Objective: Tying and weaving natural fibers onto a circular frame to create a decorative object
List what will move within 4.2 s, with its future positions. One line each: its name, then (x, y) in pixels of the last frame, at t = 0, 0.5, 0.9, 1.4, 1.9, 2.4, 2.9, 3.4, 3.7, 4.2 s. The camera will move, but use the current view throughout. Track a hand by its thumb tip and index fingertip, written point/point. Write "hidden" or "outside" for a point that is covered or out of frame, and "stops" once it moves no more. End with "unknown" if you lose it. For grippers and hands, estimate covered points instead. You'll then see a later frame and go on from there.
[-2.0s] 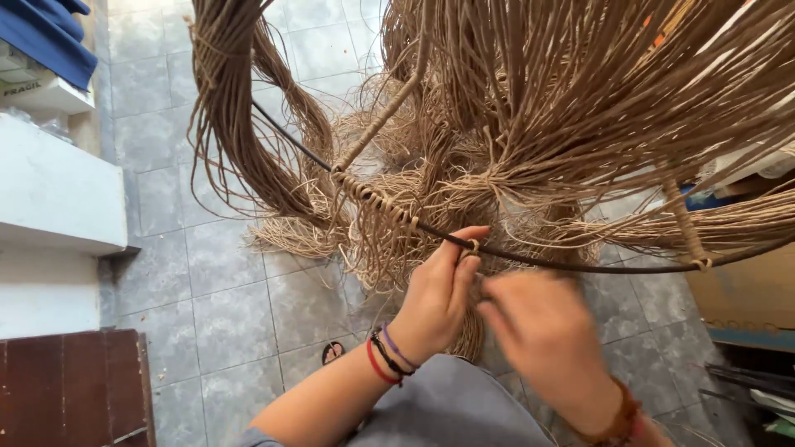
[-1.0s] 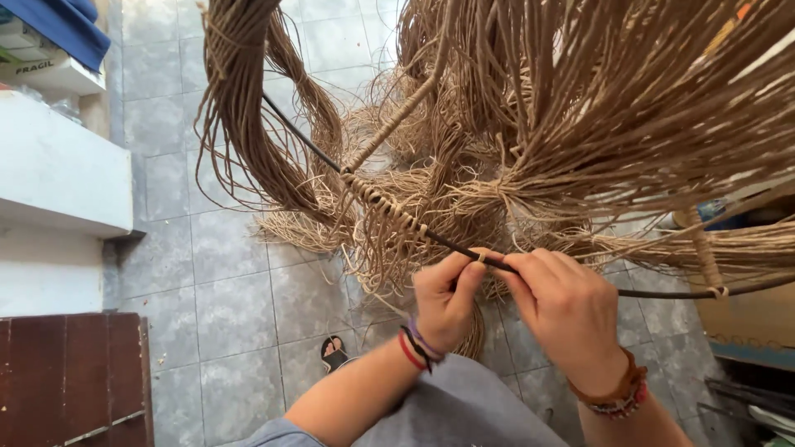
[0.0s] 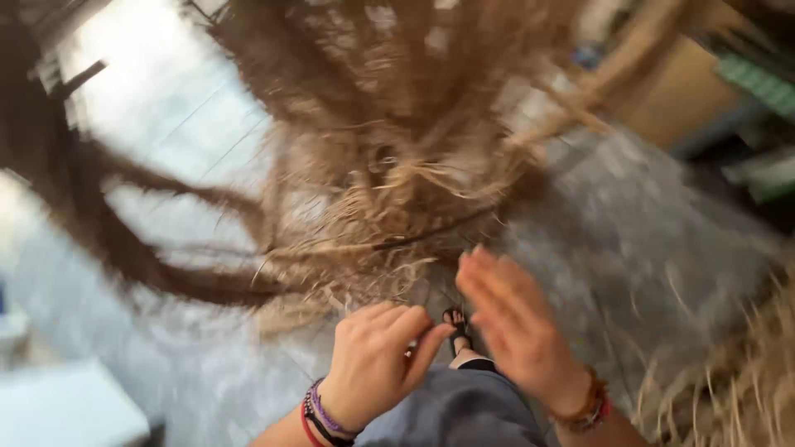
left hand: (448, 325)/(413, 347) outside outside outside outside outside outside outside outside outside
right hand: (479, 314)/(461, 274) outside outside outside outside outside outside outside outside outside

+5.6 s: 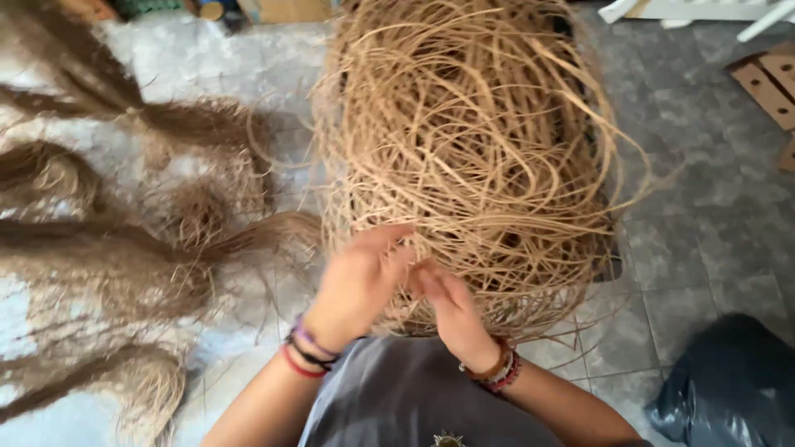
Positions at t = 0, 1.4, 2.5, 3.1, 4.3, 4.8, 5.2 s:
tan fiber strand: (414, 261) (46, 327) outside outside outside outside outside
left hand: (405, 251)/(410, 231) outside outside outside outside outside outside
right hand: (425, 272)/(420, 294) (151, 302)/(147, 307) outside outside outside outside outside

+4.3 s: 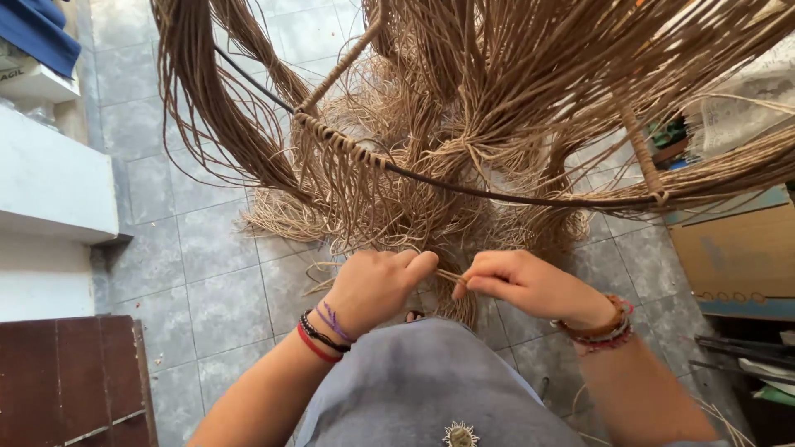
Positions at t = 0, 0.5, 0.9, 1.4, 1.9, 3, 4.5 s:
tan fiber strand: (448, 276) (450, 272) (449, 278) (465, 189) (489, 219) (463, 251) (473, 225)
left hand: (415, 272)/(419, 274) (412, 267)/(428, 257) (412, 333)/(432, 316) (472, 205)/(460, 172) (489, 274)/(477, 267) (437, 253)/(436, 268) (469, 259)/(476, 220)
right hand: (466, 282)/(463, 297) (470, 283)/(483, 294) (502, 270)/(480, 251) (470, 198)/(468, 178) (475, 273)/(473, 252) (477, 239)/(474, 239) (471, 250)/(468, 250)

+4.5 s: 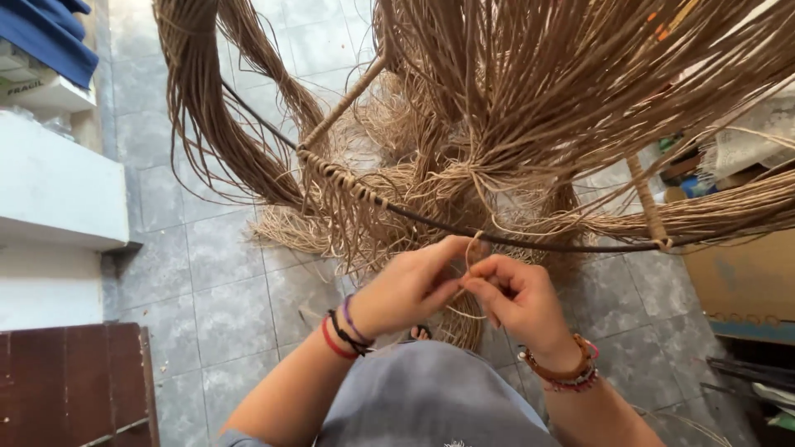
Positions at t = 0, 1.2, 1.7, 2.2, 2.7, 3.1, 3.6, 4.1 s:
circular metal frame with woven fibers: (478, 236) (478, 236) (478, 236) (478, 236) (472, 247) (473, 247) (458, 229) hidden
tan fiber strand: (471, 258) (446, 258) (416, 261) (456, 237) (442, 244) (387, 218) (389, 206) hidden
left hand: (467, 289)/(474, 250) (384, 139)/(389, 196) (392, 337)/(408, 362) (443, 243)/(470, 223) (452, 258)/(459, 237) (392, 222)/(425, 221) (396, 308)/(356, 300) outside
right hand: (468, 282)/(466, 281) (458, 277)/(459, 311) (451, 270)/(407, 252) (432, 286)/(449, 283) (467, 254)/(478, 250) (466, 249)/(483, 252) (459, 269)/(472, 230) outside

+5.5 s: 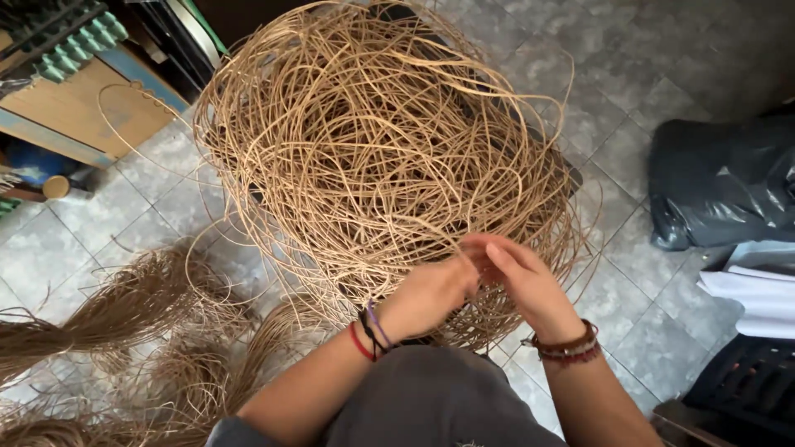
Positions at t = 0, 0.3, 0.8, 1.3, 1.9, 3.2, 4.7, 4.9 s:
tan fiber strand: (462, 252) (467, 237) (447, 233) (469, 262) (508, 303) (483, 289) (471, 260) (470, 252)
left hand: (475, 276)/(468, 284) (465, 280)/(465, 274) (428, 194)/(461, 213) (430, 237)/(403, 242) (513, 327)/(494, 335) (495, 329)/(474, 328) (458, 210)/(476, 213) (446, 232)/(452, 236)
right hand: (487, 240)/(463, 233) (495, 218)/(472, 210) (469, 270)/(451, 267) (513, 286)/(515, 281) (529, 258)/(524, 261) (484, 270)/(484, 278) (485, 283)/(480, 288) (484, 261)/(484, 254)

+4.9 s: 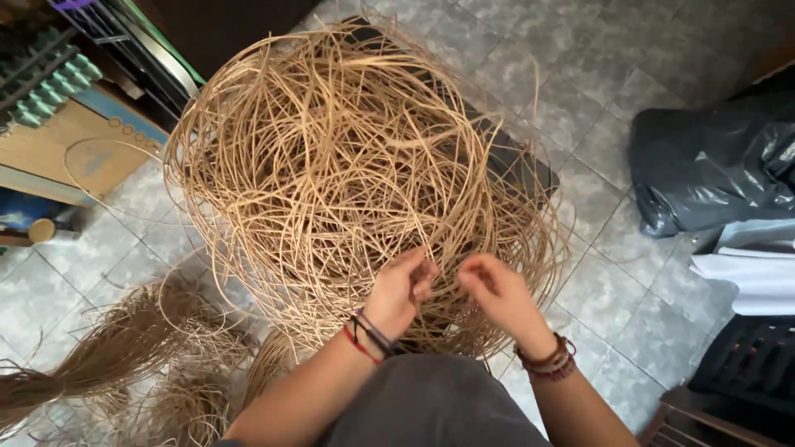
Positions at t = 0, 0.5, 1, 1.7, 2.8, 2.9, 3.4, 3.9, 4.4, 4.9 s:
tan fiber strand: (447, 267) (472, 222) (502, 207) (532, 176) (513, 208) (487, 235) (461, 299) (431, 298) (439, 294) (445, 289)
left hand: (422, 249)/(428, 253) (429, 263)/(414, 257) (508, 198)/(492, 199) (544, 243)/(527, 250) (472, 281)/(469, 284) (468, 276)/(464, 278) (436, 295)/(459, 303) (379, 334)/(373, 338) (389, 322)/(383, 332) (456, 312)/(459, 308)
right hand: (461, 276)/(461, 269) (483, 197)/(473, 207) (488, 226)/(487, 229) (528, 165)/(529, 170) (527, 168)/(543, 195) (508, 200)/(517, 245) (482, 297)/(464, 297) (487, 261)/(481, 263) (499, 277)/(485, 271) (459, 298)/(436, 282)

